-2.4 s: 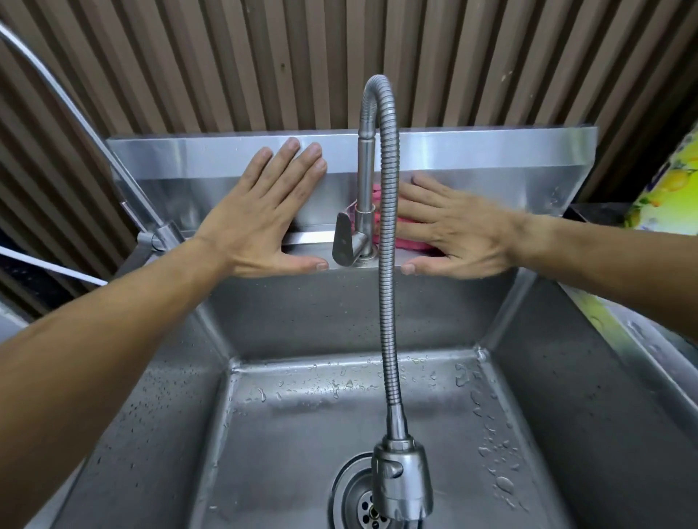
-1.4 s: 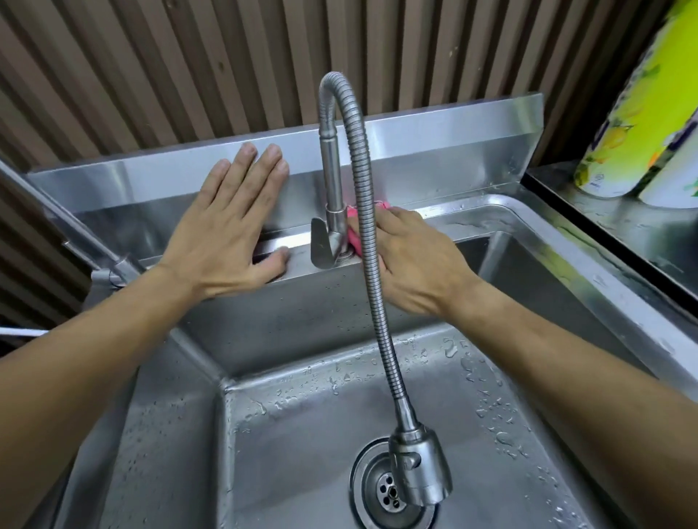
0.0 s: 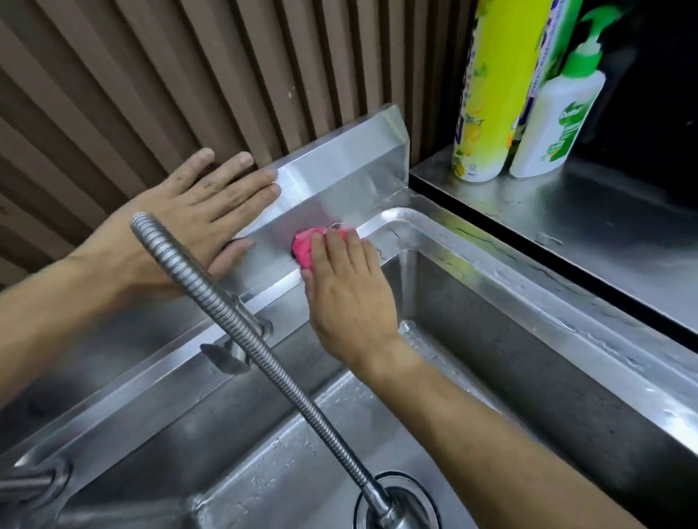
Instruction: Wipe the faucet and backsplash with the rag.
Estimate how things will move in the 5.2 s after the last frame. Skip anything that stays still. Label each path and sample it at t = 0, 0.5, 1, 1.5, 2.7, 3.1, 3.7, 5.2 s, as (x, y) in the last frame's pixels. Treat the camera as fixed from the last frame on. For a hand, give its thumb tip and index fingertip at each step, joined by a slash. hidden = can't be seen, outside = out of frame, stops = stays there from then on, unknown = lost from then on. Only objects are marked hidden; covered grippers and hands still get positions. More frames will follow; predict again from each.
pink rag: (322, 247) (395, 193) (376, 158) (355, 236) (416, 195) (418, 201) (470, 217) (543, 264)
left hand: (249, 230)/(267, 171) (296, 212)/(326, 154) (299, 211)/(329, 151) (302, 212)/(331, 152) (400, 248)/(405, 172) (402, 257)/(405, 180) (419, 253)/(419, 181) (435, 234)/(443, 195)
right hand: (315, 267)/(330, 233) (394, 223)/(404, 216) (366, 175)/(392, 158) (337, 262)/(353, 223) (403, 233)/(419, 192) (402, 224)/(413, 185) (427, 248)/(443, 208) (496, 289)/(519, 248)

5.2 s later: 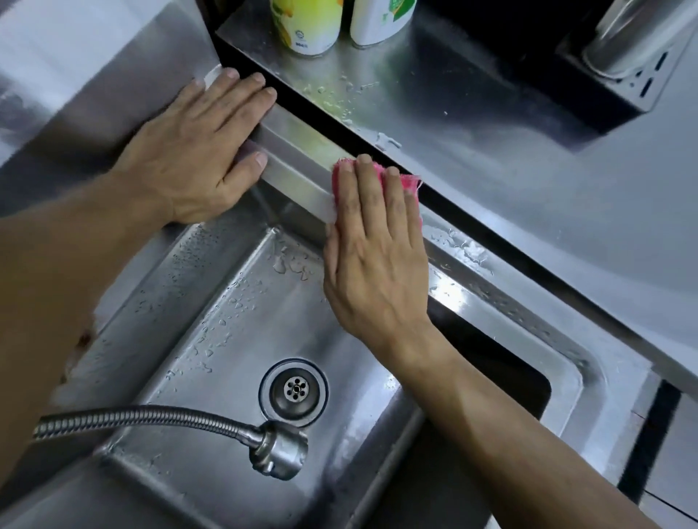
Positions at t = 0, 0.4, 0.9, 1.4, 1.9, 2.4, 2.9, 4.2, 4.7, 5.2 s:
pink rag: (377, 183) (366, 181) (398, 206) (464, 245) (488, 256) (523, 276) (569, 311) (594, 363) (586, 396) (551, 400)
left hand: (265, 150)/(267, 82) (310, 176)/(319, 118) (313, 184)/(335, 136) (348, 202)/(366, 153) (373, 223)/(386, 168) (385, 230)/(395, 171) (461, 281)/(477, 224) (484, 290)/(495, 233) (522, 338)/(548, 288) (464, 371)/(460, 316)
right hand: (335, 220)/(356, 163) (335, 216)/(357, 162) (368, 246)/(390, 196) (429, 276)/(460, 224) (458, 285)/(482, 237) (498, 311)/(521, 261) (552, 332)/(550, 288) (592, 388)/(591, 334) (576, 428)/(568, 375) (572, 417)/(535, 386)

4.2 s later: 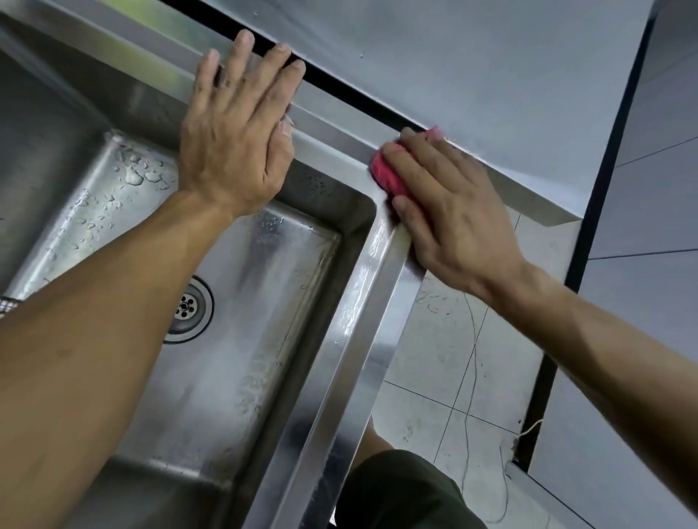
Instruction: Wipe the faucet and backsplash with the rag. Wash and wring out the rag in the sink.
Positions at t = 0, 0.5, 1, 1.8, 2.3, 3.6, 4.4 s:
pink rag: (399, 166) (391, 194) (360, 205) (74, 249) (31, 227) (203, 351) (187, 342)
left hand: (286, 112)/(286, 48) (337, 160)/(354, 104) (276, 196)/(270, 146) outside outside (185, 360)/(180, 357) (167, 351)/(156, 349)
right hand: (398, 187)/(395, 139) (385, 226)/(377, 181) (379, 215)/(346, 196) (27, 257)/outside outside (193, 338)/(190, 336) (193, 311)/(164, 314)

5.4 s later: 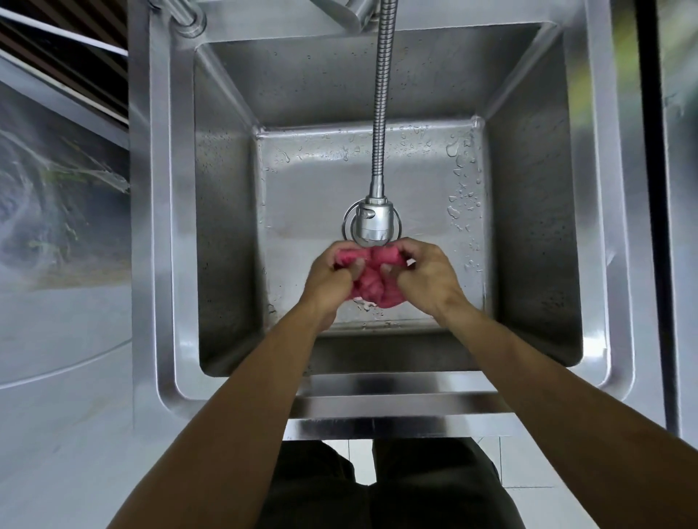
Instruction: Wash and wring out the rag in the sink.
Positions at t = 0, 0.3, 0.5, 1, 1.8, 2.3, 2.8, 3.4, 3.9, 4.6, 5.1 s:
pink rag: (372, 275) (368, 270) (378, 270) (397, 286) (384, 160) (387, 163) (369, 224) (391, 223) (386, 227) (378, 254) (379, 243)
left hand: (364, 266)/(370, 256) (358, 253)/(366, 245) (372, 268)/(380, 257) (348, 276)/(360, 263) (358, 11)/(337, 15) (325, 70)/(363, 102) (348, 232)/(368, 209) (366, 239)/(371, 222) (353, 231)/(367, 217) (368, 294)/(363, 279) (346, 244)/(354, 226)
right hand: (388, 267)/(381, 257) (383, 265)/(376, 254) (393, 264)/(384, 253) (423, 273)/(400, 255) (415, 150)/(409, 112) (422, 154)/(413, 118) (416, 227)/(405, 211) (448, 196)/(424, 174) (398, 261)/(411, 245) (384, 276)/(377, 233) (372, 271)/(385, 261)

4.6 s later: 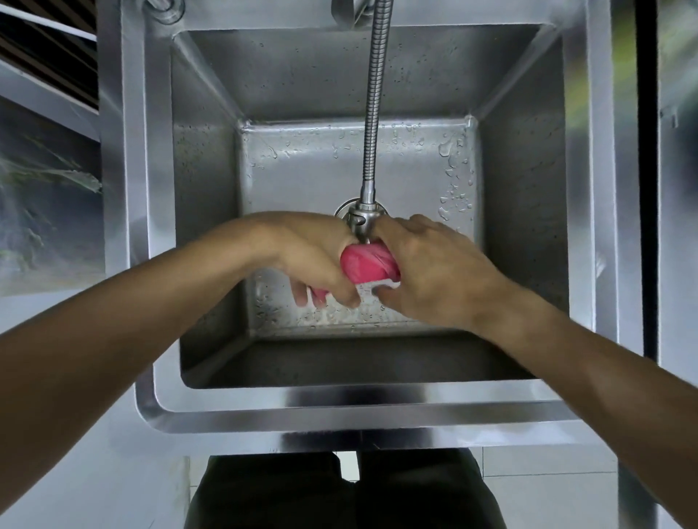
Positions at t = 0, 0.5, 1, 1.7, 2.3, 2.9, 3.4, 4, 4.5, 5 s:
pink rag: (368, 264) (369, 252) (378, 257) (392, 240) (383, 216) (385, 221) (379, 232) (380, 250) (375, 232) (388, 238)
left hand: (357, 306)/(352, 290) (334, 252)/(343, 233) (360, 309)/(355, 286) (334, 199)/(360, 196) (362, 242)/(347, 232) (365, 258)/(357, 240) (357, 269)/(348, 246) (377, 290)/(373, 278) (396, 233)/(379, 208) (377, 237)/(376, 154)
right hand: (374, 286)/(367, 242) (361, 281)/(375, 271) (382, 253)/(376, 235) (379, 303)/(403, 290) (397, 232)/(405, 236) (396, 235)/(412, 242) (392, 240)/(407, 247) (392, 272)/(395, 229) (388, 218)/(397, 228) (405, 206)/(396, 184)

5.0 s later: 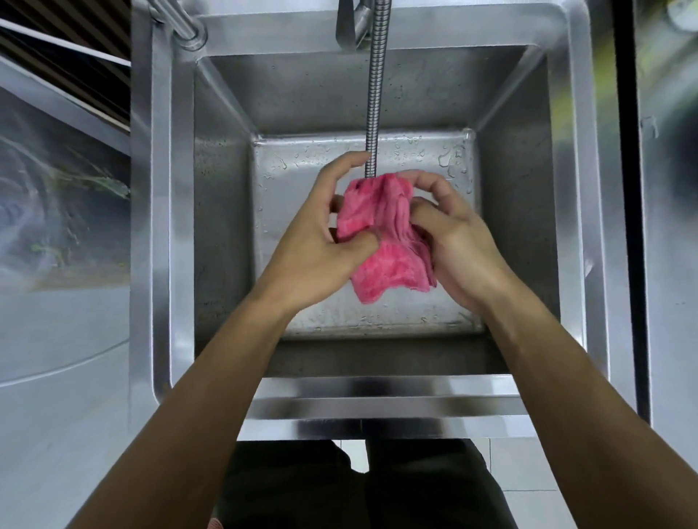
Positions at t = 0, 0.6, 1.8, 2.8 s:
pink rag: (385, 237) (377, 250) (528, 338) outside
left hand: (375, 235)/(374, 160) (387, 209)/(357, 214) (481, 299)/(536, 253) outside
right hand: (401, 208)/(393, 188) (388, 220)/(400, 197) (585, 387)/(640, 319) outside

